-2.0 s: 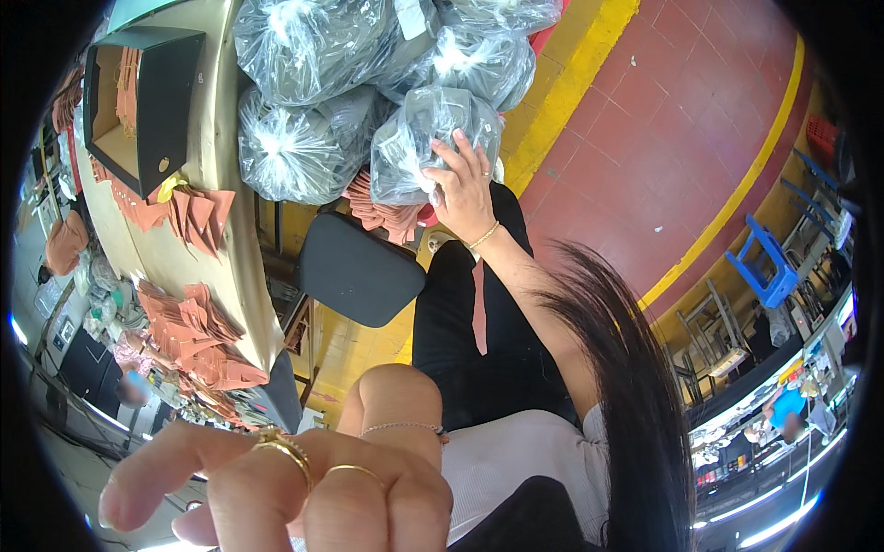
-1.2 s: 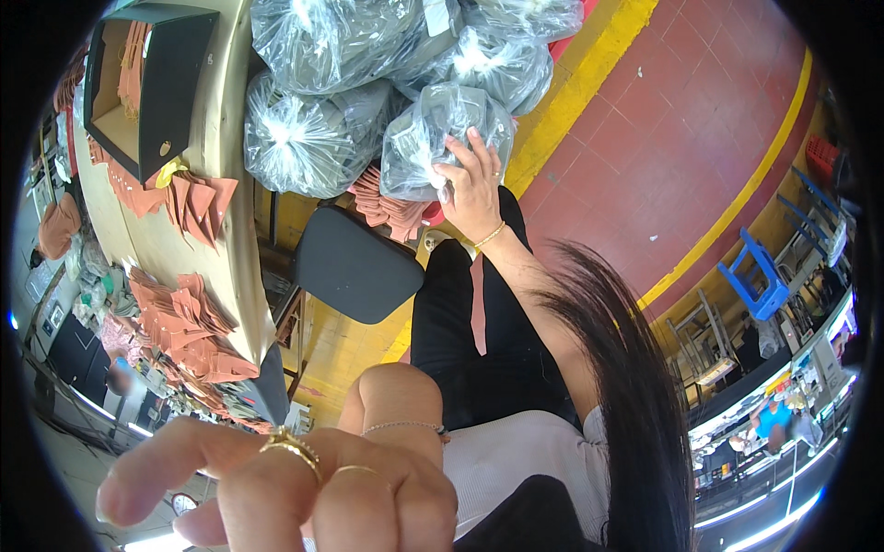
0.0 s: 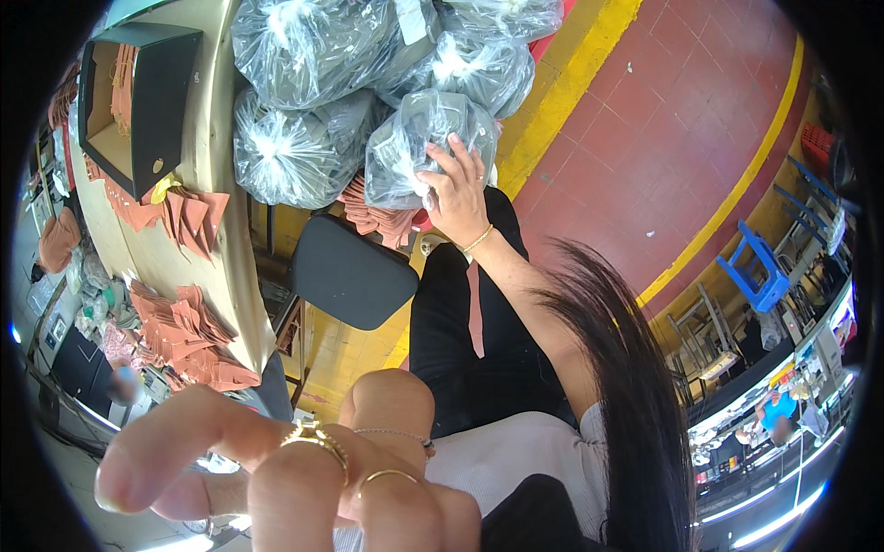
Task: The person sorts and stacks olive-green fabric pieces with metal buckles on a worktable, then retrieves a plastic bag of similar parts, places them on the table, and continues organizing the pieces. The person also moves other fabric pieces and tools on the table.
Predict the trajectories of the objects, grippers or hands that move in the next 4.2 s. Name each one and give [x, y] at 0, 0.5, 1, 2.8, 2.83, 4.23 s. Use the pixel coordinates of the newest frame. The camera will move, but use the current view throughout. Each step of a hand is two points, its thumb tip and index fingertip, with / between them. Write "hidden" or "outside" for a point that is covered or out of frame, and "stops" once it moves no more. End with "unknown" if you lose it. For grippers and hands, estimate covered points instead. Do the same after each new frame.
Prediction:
small knotted clear bag of olive parts: [426, 145] [426, 145] [425, 145] [422, 144] [422, 144] [399, 155]

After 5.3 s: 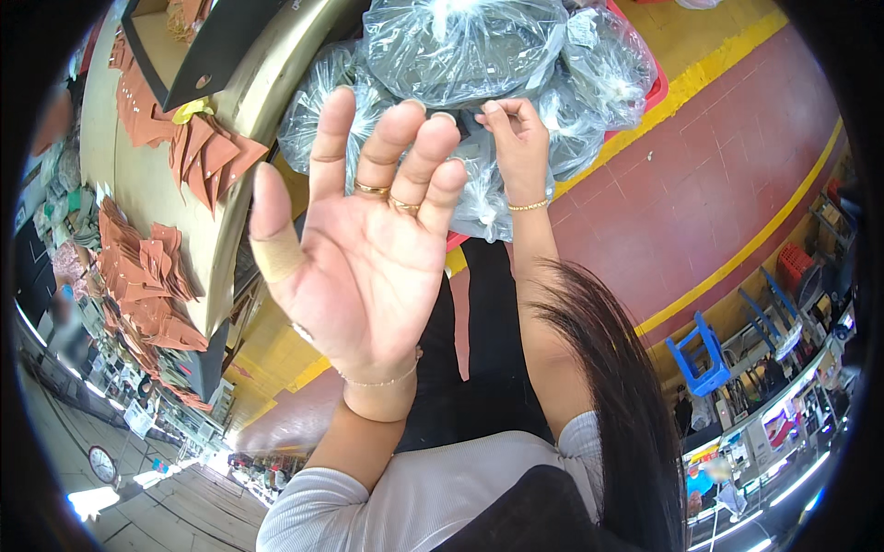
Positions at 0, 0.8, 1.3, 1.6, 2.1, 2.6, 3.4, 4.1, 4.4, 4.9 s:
small knotted clear bag of olive parts: [483, 193] [483, 193] [483, 193] [492, 184] [492, 206] [525, 245] [538, 256] [460, 268] [464, 263] [460, 249]
left hand: [257, 186]/[355, 90] [472, 513]/[510, 494] [545, 503]/[564, 487] [471, 245]/[446, 200] [457, 261]/[457, 226] [503, 315]/[503, 290] [491, 253]/[480, 232] [391, 223]/[437, 202] [376, 231]/[416, 199] [408, 274]/[378, 211]
right hand: [488, 103]/[489, 109] [574, 154]/[580, 149] [515, 186]/[541, 160] [491, 218]/[525, 178] [513, 235]/[531, 238] [580, 237]/[575, 230] [582, 244]/[579, 249] [574, 319]/[561, 311] [562, 306]/[563, 306] [560, 249]/[562, 263]

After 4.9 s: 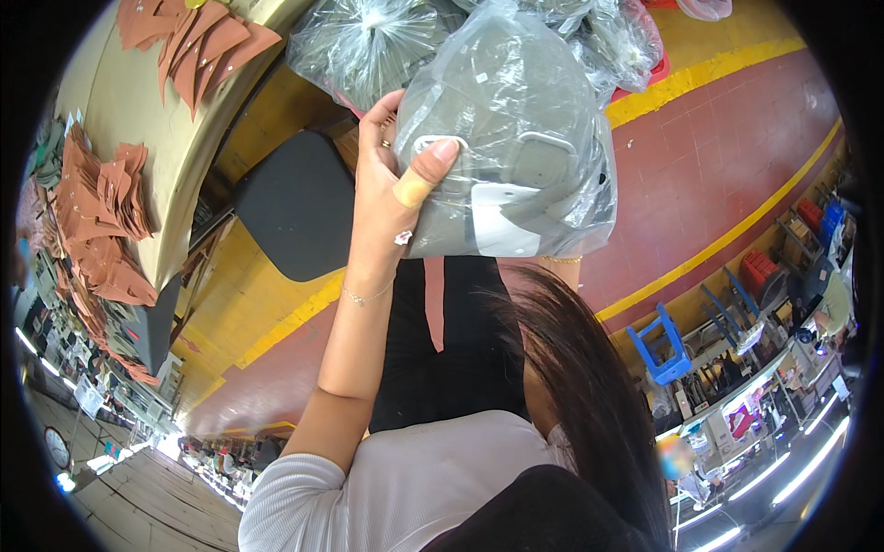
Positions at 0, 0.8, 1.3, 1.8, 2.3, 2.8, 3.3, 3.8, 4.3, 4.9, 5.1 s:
small knotted clear bag of olive parts: [504, 138] [502, 130] [503, 122] [569, 148] [593, 180] [578, 175] [591, 181] [563, 140] [518, 122] [521, 129] [527, 122]
left hand: [458, 140]/[409, 97] [431, 113]/[402, 81] [441, 108]/[406, 72] [563, 215]/[469, 84] [568, 270]/[578, 161] [568, 254]/[552, 130] [580, 254]/[558, 114] [507, 153]/[498, 137] [418, 97]/[418, 84] [458, 111]/[439, 65] [501, 190]/[522, 141]
right hand: [580, 178]/[577, 195] [572, 169]/[570, 184] [572, 167]/[572, 183] [582, 176]/[580, 190] [594, 183]/[590, 195] [597, 187]/[593, 198] [602, 194]/[597, 204] [612, 210]/[610, 218] [526, 182]/[500, 156] [528, 168]/[546, 146] [572, 137]/[585, 124]

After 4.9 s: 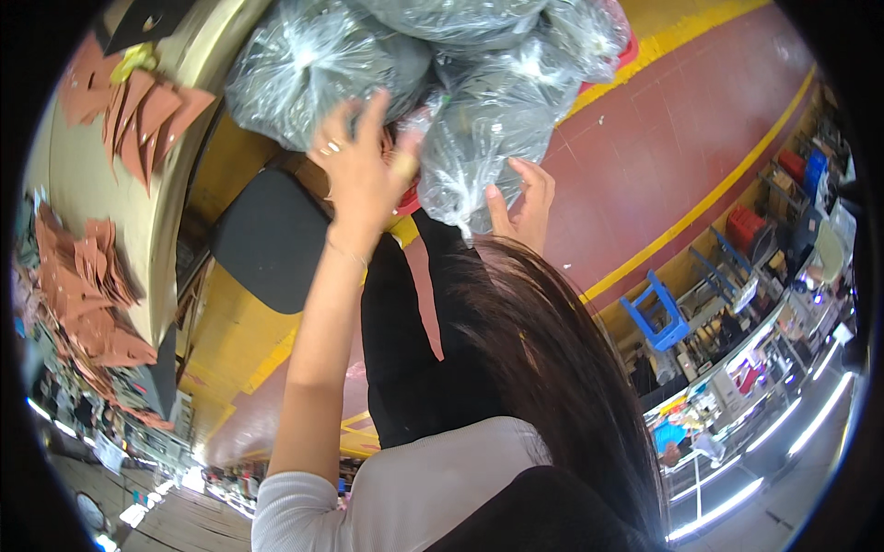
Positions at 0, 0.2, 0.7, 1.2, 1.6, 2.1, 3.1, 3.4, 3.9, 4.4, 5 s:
small knotted clear bag of olive parts: [483, 152] [485, 141] [469, 187] [459, 141] [427, 161] [472, 143] [523, 98] [510, 97] stops
large clear bag of olive buckle pieces: [522, 72] [522, 72] [493, 79] [522, 75] [543, 78] [614, 174] [650, 230] [632, 239] [449, 366] outside outside
left hand: [414, 140]/[385, 95] [472, 210]/[487, 160] [461, 245]/[484, 223] [410, 189]/[427, 161] [386, 229]/[405, 202] [460, 216]/[479, 205] [520, 91]/[492, 47] [512, 173]/[530, 157] unknown
right hand: [496, 188]/[512, 162] [540, 147]/[552, 130] [514, 87]/[532, 72] [549, 87]/[561, 78] [580, 77]/[585, 70] [684, 263]/[703, 202] [700, 326]/[711, 301] [694, 348]/[702, 316] [654, 437]/[677, 378] outside/[521, 539] outside

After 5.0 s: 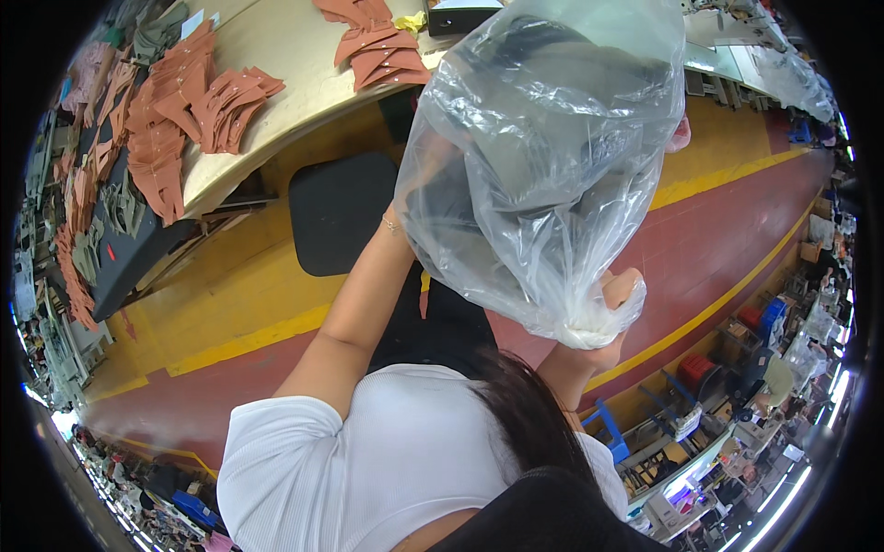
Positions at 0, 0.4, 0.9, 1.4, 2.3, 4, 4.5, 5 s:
large clear bag of olive buckle pieces: [541, 159] [555, 167] [570, 181] [579, 180] [196, 372] [81, 280] [92, 266] [91, 264]
right hand: [577, 318]/[598, 305] [580, 331]/[602, 315] [576, 336]/[605, 329] [591, 331]/[612, 318] [202, 377]/[203, 360] [85, 272]/[81, 264] [83, 244]/[93, 238] [93, 255]/[88, 247]

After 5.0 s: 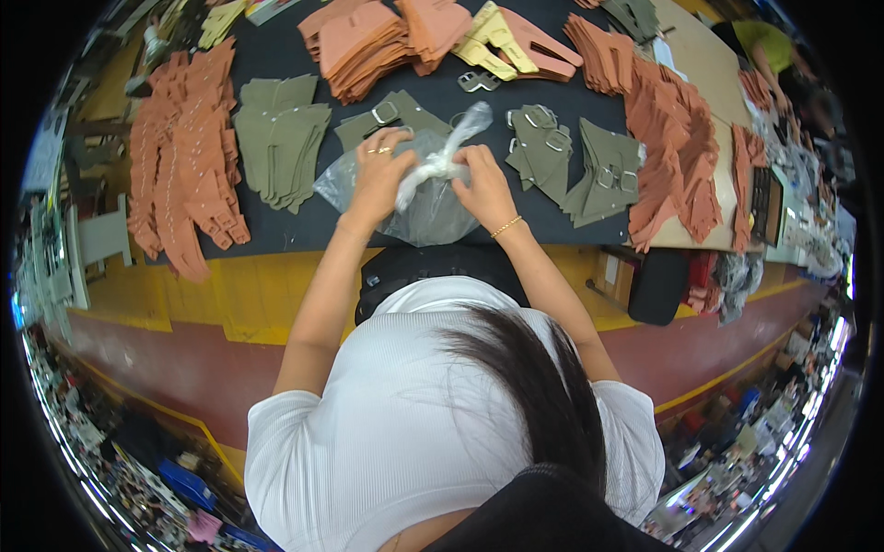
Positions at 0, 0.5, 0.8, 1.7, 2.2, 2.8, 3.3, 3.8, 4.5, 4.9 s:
large clear bag of olive buckle pieces: [421, 190] [432, 190] [428, 183] [430, 201] [448, 206] [450, 211] [449, 193] [421, 204] [457, 200] [455, 210]
loose stack of olive fabric pieces with buckles: [539, 146] [539, 146] [539, 146] [539, 146] [539, 147] [527, 144] [619, 122] [418, 205] [449, 205] [446, 206]
fanned stack of olive fabric pieces with buckles: [605, 172] [605, 172] [605, 172] [605, 172] [605, 172] [605, 172] [605, 172] [605, 172] [591, 174] [585, 178]
left hand: [412, 177]/[408, 162] [388, 164]/[377, 148] [314, 134]/[324, 145] [320, 163]/[356, 165] [311, 167]/[341, 154] [320, 178]/[343, 166] [320, 156]/[349, 135] [274, 156]/[296, 128] [348, 222]/[366, 199] [355, 244]/[371, 157]
right hand: [455, 182]/[459, 159] [428, 213]/[416, 199] [507, 239]/[505, 237] [434, 216]/[418, 174] [542, 150]/[577, 147] [530, 147]/[548, 147] [639, 125]/[626, 94] [454, 215]/[467, 180] [615, 160]/[609, 174] [599, 170]/[601, 163]

